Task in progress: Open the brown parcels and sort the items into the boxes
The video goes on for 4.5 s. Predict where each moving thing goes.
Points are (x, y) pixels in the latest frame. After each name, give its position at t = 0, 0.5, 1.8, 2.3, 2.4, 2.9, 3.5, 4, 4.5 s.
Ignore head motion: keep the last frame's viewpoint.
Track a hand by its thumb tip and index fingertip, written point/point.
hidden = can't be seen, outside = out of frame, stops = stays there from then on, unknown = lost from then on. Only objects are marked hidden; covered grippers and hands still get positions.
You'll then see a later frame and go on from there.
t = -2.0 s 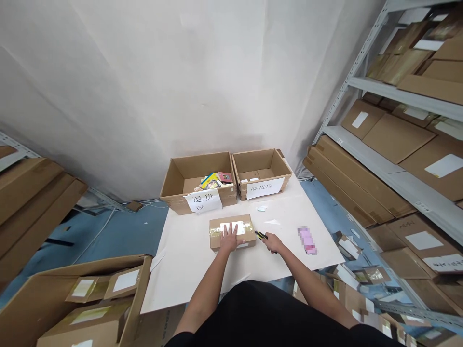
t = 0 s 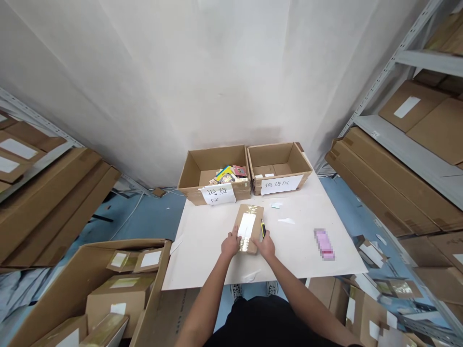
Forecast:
small brown cardboard parcel: (248, 228) (249, 227) (260, 233) (261, 237) (252, 234) (234, 236) (212, 238) (221, 239) (222, 237)
black and yellow utility knife: (263, 229) (280, 210) (290, 230) (284, 236) (282, 239) (255, 244) (231, 248) (217, 220) (222, 232)
left hand: (238, 237)/(235, 228) (259, 241)/(254, 223) (272, 236)/(265, 225) (248, 239)/(243, 231) (234, 236)/(233, 236) (224, 248)/(230, 247) (205, 246)/(203, 223) (221, 249)/(216, 227) (219, 249)/(215, 227)
right hand: (254, 237)/(264, 232) (280, 214)/(279, 214) (280, 230)/(287, 232) (286, 222)/(282, 228) (283, 226)/(279, 233) (253, 232)/(252, 237) (227, 234)/(230, 240) (214, 220)/(217, 221) (218, 236)/(221, 232)

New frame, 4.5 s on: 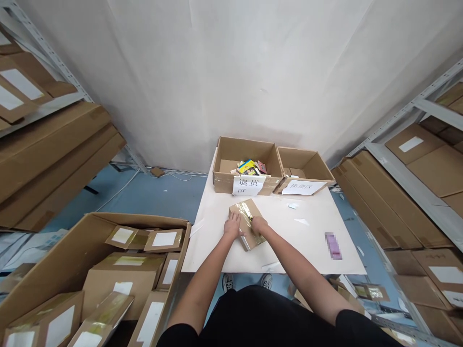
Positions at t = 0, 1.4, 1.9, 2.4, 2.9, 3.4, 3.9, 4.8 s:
small brown cardboard parcel: (248, 225) (254, 223) (254, 223) (255, 222) (253, 220) (255, 222) (255, 217) (258, 221)
black and yellow utility knife: (250, 220) (285, 237) (287, 239) (285, 244) (282, 217) (276, 222) (281, 227) (291, 237)
left hand: (245, 235)/(240, 214) (255, 235)/(255, 222) (256, 235)/(255, 222) (256, 233)/(255, 221) (253, 234)/(245, 228) (249, 233)/(246, 223) (260, 233)/(262, 216) (271, 233)/(263, 218)
right hand: (246, 223)/(249, 220) (278, 226)/(278, 235) (278, 224)/(280, 234) (280, 234)/(279, 244) (271, 216)/(278, 218) (263, 225)/(271, 225) unknown

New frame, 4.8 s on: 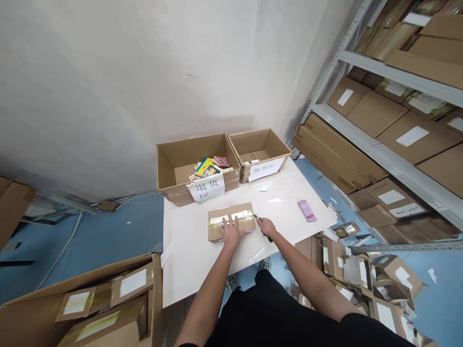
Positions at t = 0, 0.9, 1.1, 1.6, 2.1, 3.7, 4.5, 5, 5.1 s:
small brown cardboard parcel: (231, 222) (235, 220) (240, 219) (249, 222) (252, 222) (251, 220) (255, 220) (251, 218) (251, 217)
black and yellow utility knife: (263, 227) (279, 225) (277, 210) stops
left hand: (247, 228)/(236, 216) (232, 219)/(221, 206) (235, 216)/(222, 210) (245, 216)/(236, 227) (247, 216)/(242, 227) (232, 223)/(233, 232) (257, 240)/(254, 241) stops
right hand: (255, 218)/(258, 226) (281, 221)/(281, 218) (273, 208)/(276, 203) (253, 212)/(257, 198) (254, 211)/(254, 195) unknown

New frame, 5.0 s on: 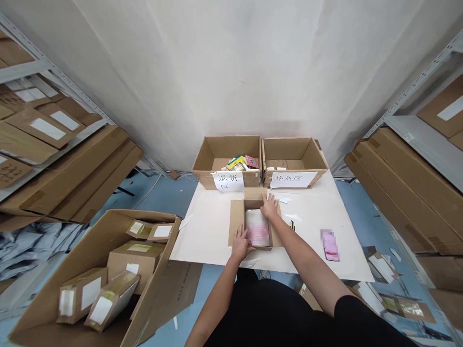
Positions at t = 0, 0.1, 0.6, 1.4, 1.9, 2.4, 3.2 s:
small brown cardboard parcel: (255, 223) (255, 221) (252, 213) (255, 213) (254, 212) (246, 205) (207, 214)
pink and white book: (258, 228) (258, 228) (258, 228) (258, 221) (257, 219) (249, 207) (273, 208)
translucent white wrapping sheet: (257, 227) (257, 227) (257, 227) (257, 219) (256, 217) (248, 209) (264, 205)
left hand: (256, 249)/(252, 247) (256, 246)/(252, 244) (255, 236)/(251, 236) (255, 236)/(251, 236) (255, 234)/(250, 235) (247, 229)/(244, 228) (203, 237)/(205, 235)
right hand: (263, 208)/(262, 196) (260, 208)/(258, 198) (254, 217)/(254, 203) (257, 214)/(252, 203) (259, 205)/(255, 201) (254, 202)/(248, 200) (275, 197)/(274, 194)

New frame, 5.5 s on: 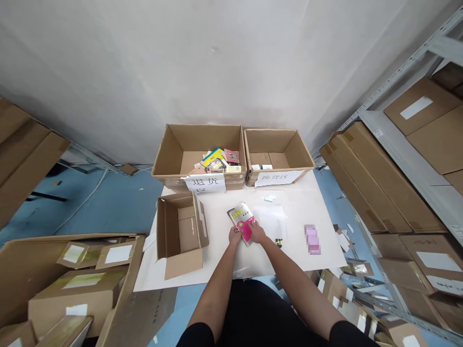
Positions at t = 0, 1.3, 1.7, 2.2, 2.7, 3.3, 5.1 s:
pink and white book: (242, 222) (238, 196) (238, 181) (239, 189) (237, 176) (232, 171) (196, 159)
translucent white wrapping sheet: (271, 223) (271, 223) (271, 223) (271, 223) (271, 223) hidden (252, 247)
right hand: (249, 236)/(247, 223) (283, 230)/(276, 215) (279, 243)/(274, 224) (291, 235)/(280, 213) (260, 239)/(255, 218) (242, 176)/(241, 172) (260, 248)/(254, 248)

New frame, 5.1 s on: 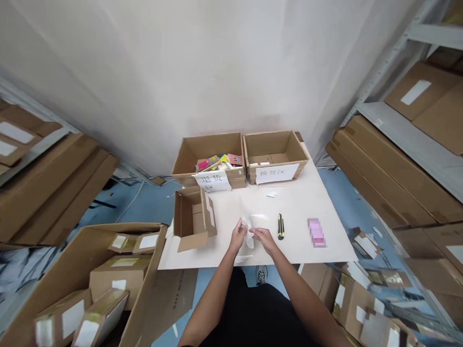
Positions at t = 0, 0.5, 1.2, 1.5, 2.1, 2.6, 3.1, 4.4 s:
small brown cardboard parcel: (194, 216) (194, 216) (208, 219) (217, 220) (253, 219) (372, 270) outside hidden
translucent white wrapping sheet: (247, 229) (204, 211) (202, 221) (212, 239) (255, 238) (373, 292) outside hidden
left hand: (247, 225)/(246, 218) (205, 238)/(210, 227) (198, 246)/(199, 234) (206, 246)/(207, 243) (241, 245)/(243, 246) (354, 294)/(353, 294) outside (159, 283)/(159, 267)
right hand: (252, 229)/(249, 232) (205, 217)/(211, 214) (194, 244)/(195, 235) (210, 249)/(214, 233) (261, 246)/(260, 243) (380, 330)/(376, 321) outside (185, 260)/(181, 243)

